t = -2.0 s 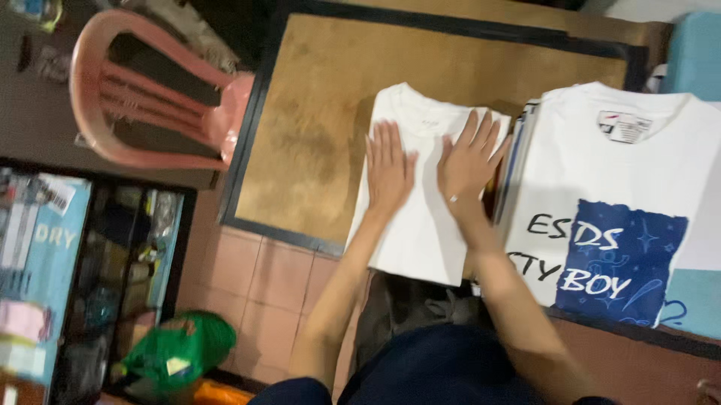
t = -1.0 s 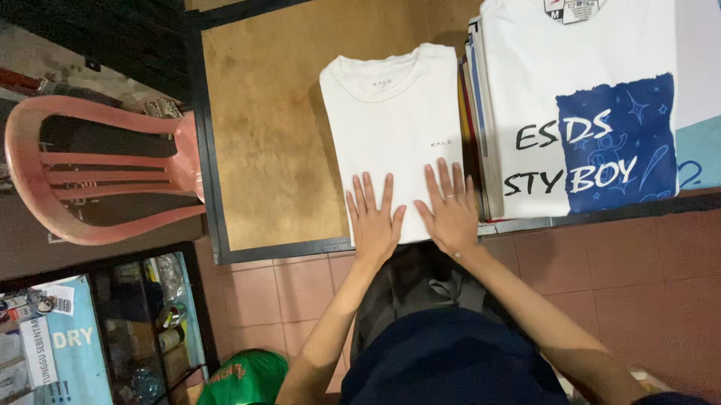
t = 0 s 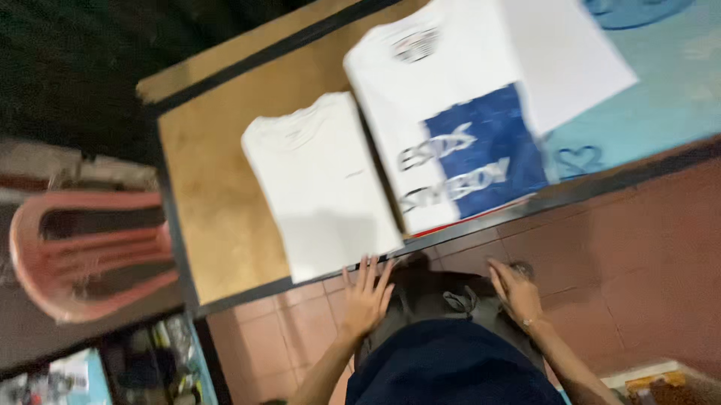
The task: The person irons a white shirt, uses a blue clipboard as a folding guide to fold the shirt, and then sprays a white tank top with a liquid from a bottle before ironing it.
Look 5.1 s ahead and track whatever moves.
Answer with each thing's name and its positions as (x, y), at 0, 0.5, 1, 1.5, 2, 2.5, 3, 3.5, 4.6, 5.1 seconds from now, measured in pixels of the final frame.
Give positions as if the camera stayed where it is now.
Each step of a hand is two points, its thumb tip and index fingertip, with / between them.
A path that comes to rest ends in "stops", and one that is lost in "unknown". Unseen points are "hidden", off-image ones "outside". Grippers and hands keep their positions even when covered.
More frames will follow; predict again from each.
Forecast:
left hand: (392, 286)/(393, 262) (472, 278)/(463, 276) (662, 213)/(647, 207) outside outside outside outside outside outside outside
right hand: (490, 275)/(488, 263) (633, 347)/(625, 343) outside outside outside outside outside outside outside outside

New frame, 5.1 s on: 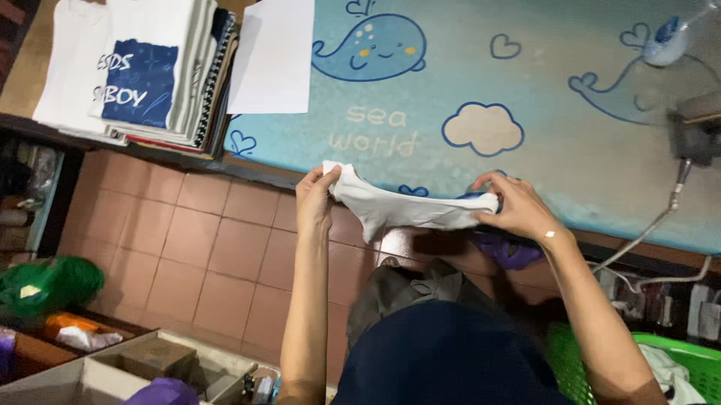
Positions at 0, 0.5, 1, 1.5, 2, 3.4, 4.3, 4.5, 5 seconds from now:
white tank top: (406, 209) (418, 211) (435, 206) (422, 228) (433, 251) (357, 117) (344, 87) (352, 93) (352, 96)
left hand: (340, 167)/(336, 168) (372, 166)/(367, 163) (426, 190)/(416, 188) (401, 222)/(405, 224) (370, 234)/(362, 224) (272, 7)/(269, 15) (396, 185)/(394, 170) (410, 197)/(406, 181) (413, 187)/(409, 168)
right hand: (474, 217)/(475, 190) (478, 204)/(472, 204) (436, 194)/(437, 183) (451, 209)/(454, 204) (518, 238)/(519, 232) outside (416, 180)/(415, 168) (424, 196)/(424, 177) (429, 171)/(430, 166)

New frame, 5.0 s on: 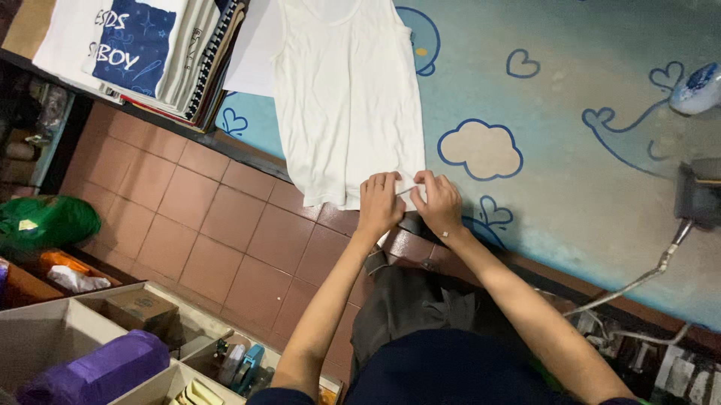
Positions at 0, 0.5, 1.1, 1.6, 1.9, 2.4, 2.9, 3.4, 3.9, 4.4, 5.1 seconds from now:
white tank top: (349, 96) (351, 95) (351, 96) (358, 106) (364, 113) (437, 130) (470, 140) (478, 142) (491, 117) (492, 115) (491, 110)
left hand: (400, 201)/(399, 181) (364, 177)/(369, 173) (312, 199)/(313, 188) (289, 206)/(284, 186) (288, 226)/(301, 195) (424, 255)/(462, 225) (546, 244)/(565, 221) (459, 68)/(460, 50) (473, 22)/(463, 16) (523, 66)/(531, 38) (452, 192)/(466, 174)
right hand: (418, 188)/(419, 184) (433, 193)/(434, 193) (439, 186)/(435, 179) (472, 186)/(470, 173) (494, 173)/(491, 157) (614, 100)/(588, 87) (641, 82)/(621, 74) (638, 71)/(648, 69) (650, 41)/(661, 27) (591, 64)/(616, 41) (468, 155)/(483, 125)

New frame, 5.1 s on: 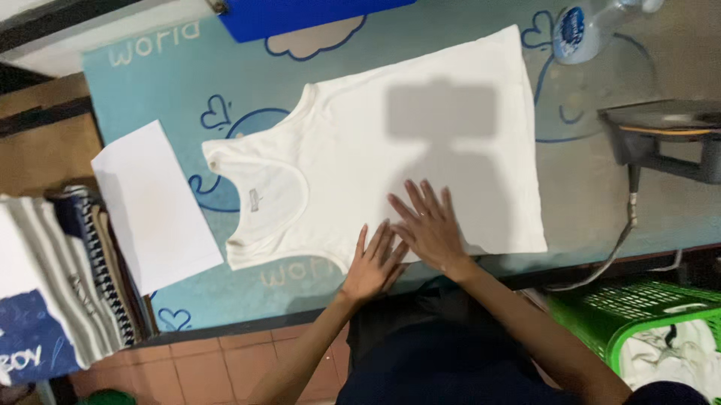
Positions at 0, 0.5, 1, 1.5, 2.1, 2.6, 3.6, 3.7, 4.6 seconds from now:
clear spray bottle with blue label: (591, 25) (591, 25) (591, 25) (591, 25) (591, 25) (591, 25) (387, 238) (383, 241) (492, 262)
left hand: (409, 266)/(409, 243) (372, 284)/(371, 277) (383, 281)/(381, 277) (423, 283)/(444, 255) (449, 194)/(443, 160) (430, 104)/(414, 72) (239, 248)/(215, 244) (241, 247)/(222, 243) (380, 228)/(365, 203)
right hand: (400, 222)/(396, 189) (426, 283)/(401, 264) (424, 305)/(403, 286) (438, 263)/(437, 253) (450, 161)/(456, 145) (541, 74)/(597, 56) (333, 224)/(342, 226) (323, 230)/(341, 222) (454, 225)/(462, 237)

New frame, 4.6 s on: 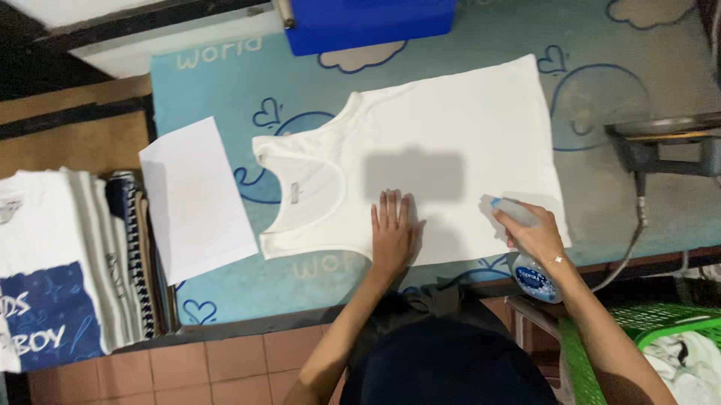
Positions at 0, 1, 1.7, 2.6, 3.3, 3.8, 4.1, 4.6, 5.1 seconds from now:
clear spray bottle with blue label: (530, 250) (583, 54) (569, 53) stops
dark grey clothes iron: (667, 144) (667, 144) (667, 144) (667, 144) (567, 151) (458, 247) (420, 254) (339, 237) (396, 213)
left hand: (418, 224)/(406, 198) (406, 118)/(393, 99) (356, 97)/(350, 99) (476, 242)/(470, 208) (475, 277)/(473, 246) (406, 280)/(396, 264) (310, 257)/(302, 253) (271, 254)/(270, 260) (271, 251)/(268, 254)
right hand: (494, 213)/(500, 227) (582, 9)/(598, 4) (516, 66)/(519, 67) (569, 202)/(596, 188) (545, 156)/(579, 155) (438, 271)/(454, 250) (391, 271)/(419, 259) (321, 252)/(341, 234) (368, 214)/(397, 204)

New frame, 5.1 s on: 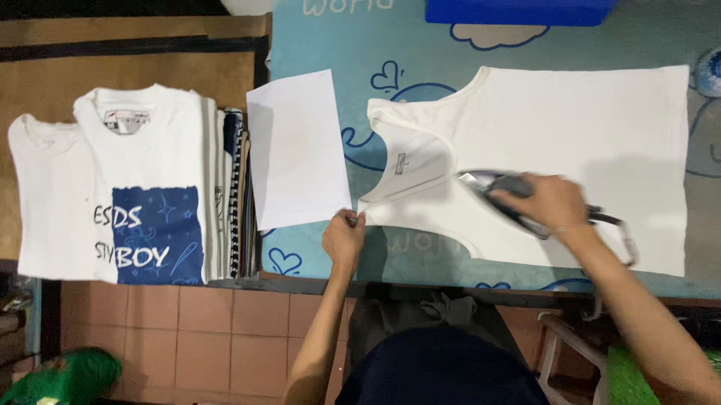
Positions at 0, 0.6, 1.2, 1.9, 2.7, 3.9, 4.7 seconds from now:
white tank top: (535, 174) (533, 171) (530, 167) (523, 169) (531, 165) (533, 170) (522, 166)
dark grey clothes iron: (516, 200) (520, 135) (463, 118) (426, 104) (429, 162) (459, 191) (640, 229)
left hand: (362, 215)/(356, 217) (379, 104)/(368, 113) (362, 106)/(359, 110) (361, 122)/(359, 127) (368, 206)/(358, 209) (360, 213)/(355, 212) (559, 231)/(544, 198)
right hand: (491, 195)/(517, 191) (503, 120)/(532, 129) (447, 122)/(468, 111) (409, 111)/(435, 104) (412, 153)/(436, 156) (442, 184)/(463, 184) (633, 212)/(649, 231)

